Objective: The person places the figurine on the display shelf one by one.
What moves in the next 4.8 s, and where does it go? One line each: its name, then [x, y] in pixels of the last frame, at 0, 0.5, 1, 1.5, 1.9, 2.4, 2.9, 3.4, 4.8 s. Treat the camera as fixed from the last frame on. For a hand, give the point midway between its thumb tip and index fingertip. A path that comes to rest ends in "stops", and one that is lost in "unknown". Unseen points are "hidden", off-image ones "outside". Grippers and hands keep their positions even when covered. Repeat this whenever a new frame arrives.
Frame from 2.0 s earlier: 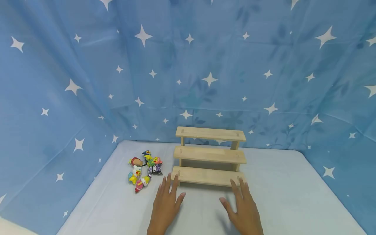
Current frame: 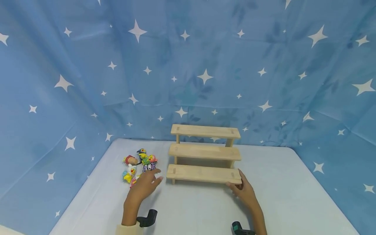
yellow Pikachu figurine with white hood: [129, 173] [129, 173] [131, 172] [129, 172] [130, 172] [129, 173] [126, 173] [124, 171] [130, 163]
left hand: [164, 176] [134, 168] [132, 176] [128, 177] [130, 175] [129, 176] [126, 177] [125, 174] [133, 162]

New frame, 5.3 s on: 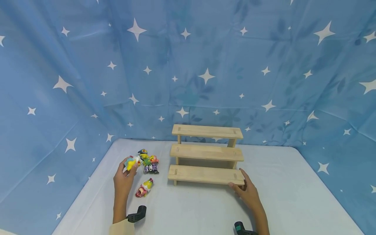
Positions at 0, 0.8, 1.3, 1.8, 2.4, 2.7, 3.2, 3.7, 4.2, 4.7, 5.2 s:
yellow Pikachu figurine with white hood: [132, 163] [134, 163] [135, 161] [135, 159] [142, 157] [145, 157] [156, 158] [166, 149] [173, 136] [184, 126] [190, 124]
left hand: [135, 160] [137, 160] [134, 160] [134, 159] [140, 158] [147, 158] [159, 158] [170, 151] [178, 137] [187, 126] [193, 124]

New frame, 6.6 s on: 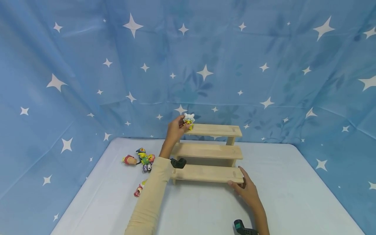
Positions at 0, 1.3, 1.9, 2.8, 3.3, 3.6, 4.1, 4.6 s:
left hand: [190, 120] [191, 120] [187, 116] [189, 118] [188, 119] [186, 122] [182, 128] [157, 136]

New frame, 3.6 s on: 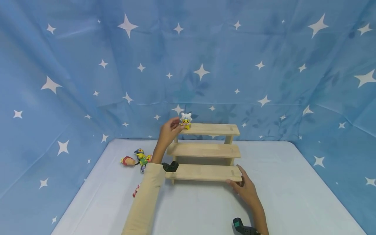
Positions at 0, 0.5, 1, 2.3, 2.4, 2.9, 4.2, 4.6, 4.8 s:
pink bear cupcake figurine: [136, 191] [136, 191] [136, 191] [136, 191] [136, 191] [144, 182] [152, 173] [151, 170] [149, 168]
left hand: [184, 122] [179, 128] [154, 136] [153, 179] [153, 182] [149, 187] [158, 175] [160, 170] [159, 170]

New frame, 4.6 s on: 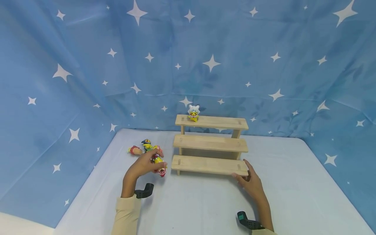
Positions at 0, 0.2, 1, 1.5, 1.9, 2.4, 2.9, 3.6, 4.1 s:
pink bear cupcake figurine: [160, 166] [160, 165] [163, 158] [166, 156] [166, 156] [174, 151] [185, 156] [201, 150] [215, 135]
left hand: [166, 162] [166, 162] [170, 159] [170, 155] [169, 154] [178, 152] [191, 158] [205, 151] [219, 136]

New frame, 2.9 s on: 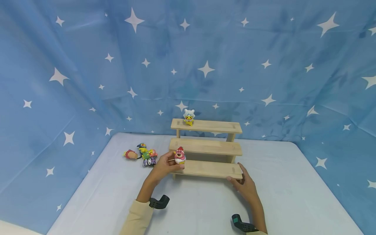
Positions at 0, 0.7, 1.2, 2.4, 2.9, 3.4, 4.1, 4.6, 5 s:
pink bear cupcake figurine: [180, 157] [194, 150] [209, 137] [220, 119] stops
left hand: [186, 161] [200, 154] [213, 139] [222, 121] [226, 121] stops

